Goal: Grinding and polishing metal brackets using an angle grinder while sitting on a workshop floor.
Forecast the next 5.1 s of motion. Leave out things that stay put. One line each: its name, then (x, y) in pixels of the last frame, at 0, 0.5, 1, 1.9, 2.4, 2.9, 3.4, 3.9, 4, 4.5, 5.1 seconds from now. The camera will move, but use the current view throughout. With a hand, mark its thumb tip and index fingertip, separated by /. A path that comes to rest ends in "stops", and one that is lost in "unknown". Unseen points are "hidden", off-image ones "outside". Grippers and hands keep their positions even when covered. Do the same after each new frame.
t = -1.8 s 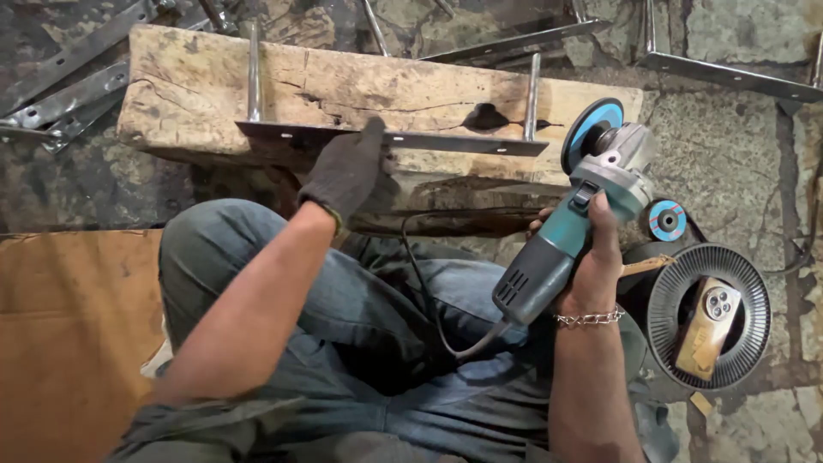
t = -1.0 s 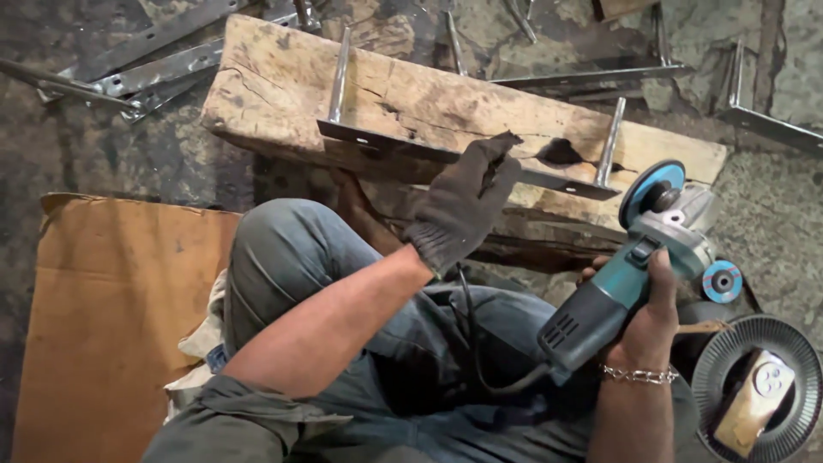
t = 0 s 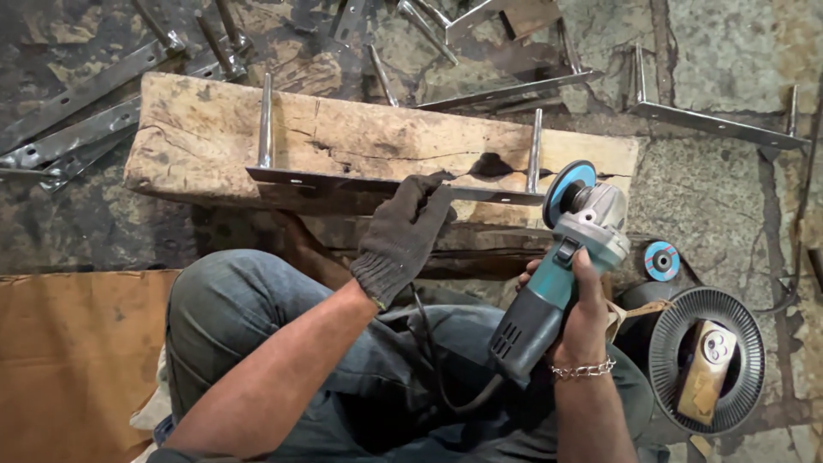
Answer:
teal angle grinder: (559, 273) (562, 271) (562, 268) (591, 266) (609, 263) (611, 262) (592, 268) (572, 255) (571, 255) (564, 249) (560, 247)
metal bracket with two prongs: (504, 91) (504, 91) (504, 91) (508, 88) (514, 36) outside (393, 63) (386, 78) (388, 83) (408, 124) (406, 157)
left hand: (446, 194)/(440, 192) (456, 198)/(445, 199) (460, 202)/(446, 195) (455, 84)/(449, 78) (483, 45)/(473, 40) (471, 32)/(434, 59) (390, 135)/(411, 151) (390, 133)/(401, 152) (391, 137)/(401, 159) (386, 146)/(413, 182) (392, 153)/(418, 189)
right hand: (584, 254)/(552, 255) (589, 254)/(554, 255) (587, 254)/(553, 254) (627, 258)/(580, 245) (636, 251)/(599, 242) (649, 247)/(604, 242) (624, 255)/(581, 251) (606, 243)/(566, 241) (603, 242)/(561, 241) (595, 234)/(558, 232) (590, 228)/(554, 229)

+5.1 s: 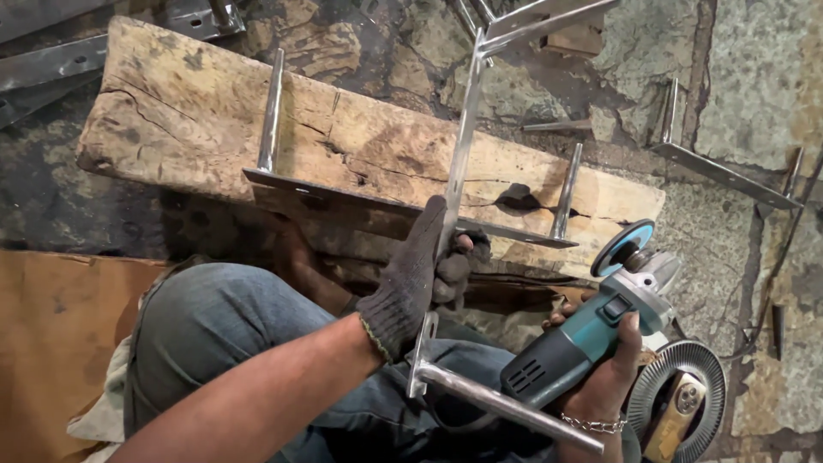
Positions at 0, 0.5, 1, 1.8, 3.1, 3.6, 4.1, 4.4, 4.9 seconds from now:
teal angle grinder: (595, 324) (594, 325) (596, 321) (612, 327) (605, 338) (598, 329) (599, 325) (598, 321) (611, 334)
metal bracket with two prongs: (409, 212) (409, 212) (409, 212) (409, 212) (411, 205) (411, 216) (416, 220) (417, 220) (403, 195)
metal bracket with two prongs: (451, 206) (448, 213) (453, 168) (506, 82) (479, 114) stops
left hand: (437, 200)/(462, 247) (440, 202)/(462, 244) (487, 217)/(464, 236) (533, 84)/(537, 43) (460, 219)/(462, 212) (469, 226)/(457, 218) (479, 228)/(455, 213) (418, 154)/(391, 112) (290, 101)/(262, 101)
right hand: (636, 317)/(587, 299) (632, 315)/(588, 297) (637, 311)/(590, 300) (647, 315)/(609, 306) (641, 319)/(605, 314) (628, 311)/(591, 307) (631, 306)/(588, 307) (633, 303)/(589, 304) (649, 319)/(607, 311)

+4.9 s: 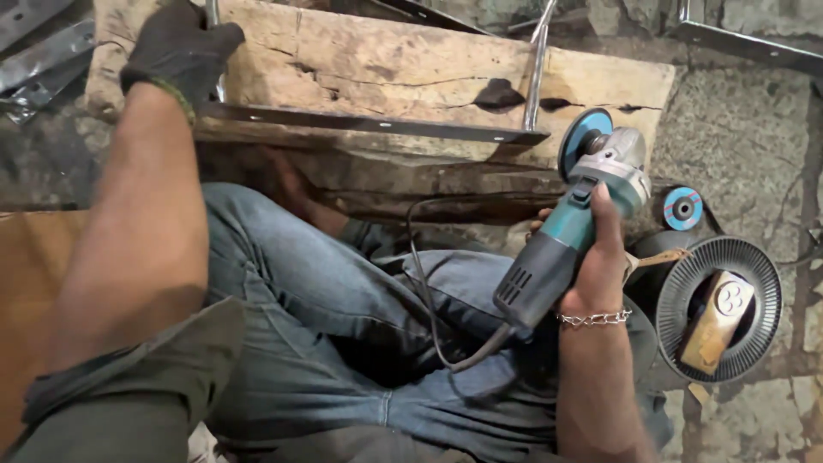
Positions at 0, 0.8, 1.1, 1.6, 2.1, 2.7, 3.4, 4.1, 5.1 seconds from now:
teal angle grinder: (574, 219) (553, 225) (552, 219) (529, 215) (481, 205) (450, 208) (575, 230) (587, 221) (614, 223)
metal bracket with two prongs: (366, 125) (368, 137) (367, 130) (368, 136) (374, 134) (382, 134) (379, 132) (381, 132) (386, 135)
left hand: (233, 33)/(211, 40) outside/(234, 28) outside/(239, 30) (241, 10)/(248, 41) (246, 11)/(252, 42) (252, 13)/(260, 40) (254, 13)/(264, 42) (252, 7)/(266, 40) outside/(264, 46)
right hand: (606, 192)/(570, 199) (561, 194)/(549, 207) (545, 187)/(544, 198) (507, 182)/(518, 198) (456, 180)/(474, 195) (416, 194)/(440, 198) (558, 188)/(563, 206) (569, 182)/(572, 210) (587, 188)/(606, 210)

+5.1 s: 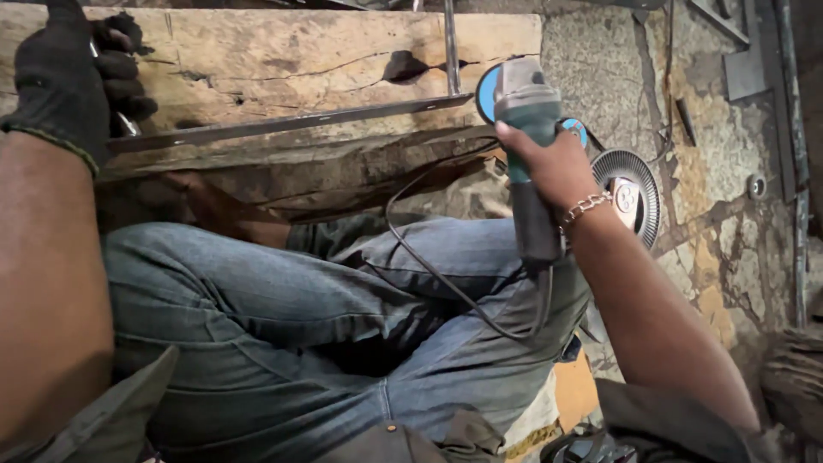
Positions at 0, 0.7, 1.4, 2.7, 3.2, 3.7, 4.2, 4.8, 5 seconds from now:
teal angle grinder: (529, 154) (523, 148) (529, 144) (468, 139) (440, 141) (421, 138) (437, 150) (381, 159) (365, 154)
left hand: outside/(117, 41) outside/(123, 37) outside/(122, 45) outside/(124, 26) outside/(135, 25) outside/(132, 20) outside/(128, 28) stops
right hand: (503, 129)/(518, 146) (493, 125)/(510, 140) (500, 122)/(523, 138) (429, 129)/(467, 125) (395, 133)/(435, 122) (369, 133)/(421, 118) (394, 136)/(430, 133) (330, 155)/(377, 139) (311, 149)/(354, 129)

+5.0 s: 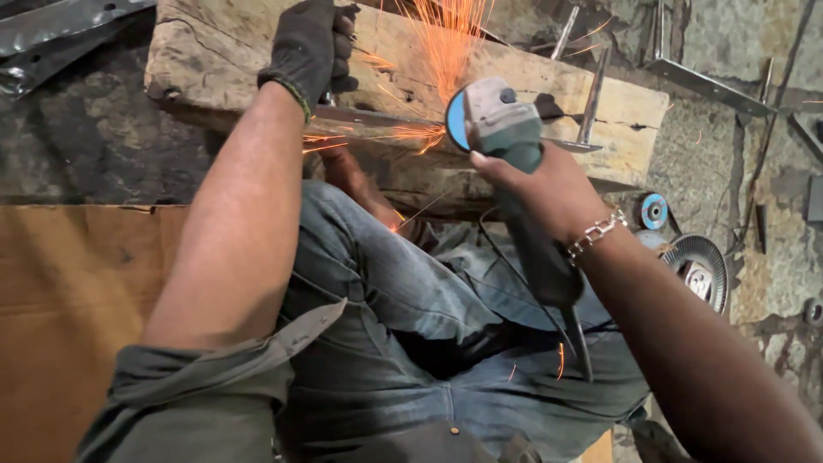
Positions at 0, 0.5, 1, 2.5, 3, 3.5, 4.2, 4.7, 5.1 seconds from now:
teal angle grinder: (516, 183) (507, 183) (509, 188) (562, 199) (596, 210) (665, 236) (708, 246) (697, 241) (694, 233)
metal bracket with two prongs: (440, 129) (444, 125) (443, 124) (443, 124) (443, 125) (446, 132) (501, 118) outside (498, 69)
left hand: outside/(345, 27) outside/(346, 22) outside/(351, 9) outside/(336, 25) outside/(341, 21) (330, 20)/(311, 17) (535, 130)/(516, 117) outside (494, 44)/(487, 57)
right hand: (480, 166)/(506, 158) (473, 168)/(493, 168) (482, 166)/(495, 173) (549, 163)/(546, 186) (581, 182)/(573, 210) (708, 225)/(655, 217) (758, 249)/(692, 222) (756, 249)/(694, 218) (745, 242)/(682, 213)

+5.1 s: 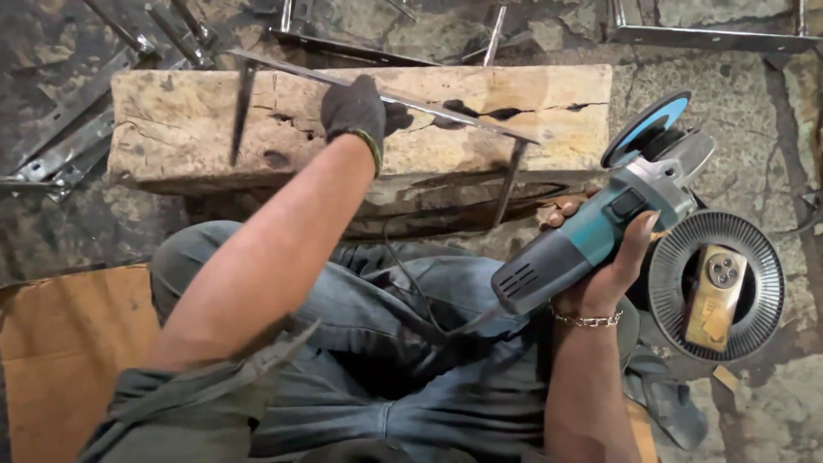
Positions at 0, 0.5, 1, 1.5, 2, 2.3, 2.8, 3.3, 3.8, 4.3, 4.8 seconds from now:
teal angle grinder: (604, 219) (592, 213) (583, 213) (569, 210) (617, 138) (642, 139) (609, 141) (608, 139) (586, 136) (559, 143) (527, 145)
metal bracket with two prongs: (383, 98) (401, 107) (423, 99) (436, 123) (436, 115) (435, 115) (424, 116) (420, 117) (418, 119) stops
left hand: (364, 80)/(373, 90) (272, 122)/(202, 103) (302, 124)/(287, 142) (333, 181)/(345, 188) (328, 172)/(349, 186) (321, 161)/(338, 177) (317, 158)/(331, 177) (316, 158)/(332, 180) stops
right hand: (656, 221)/(596, 198) (645, 210)/(590, 193) (634, 205)/(581, 194) (606, 189)/(563, 192) (614, 98)/(611, 127) (627, 100)/(633, 129) (590, 102)/(604, 138) (583, 102)/(604, 131) (548, 106)/(571, 129) (526, 121)/(550, 146) (500, 119)/(521, 144)

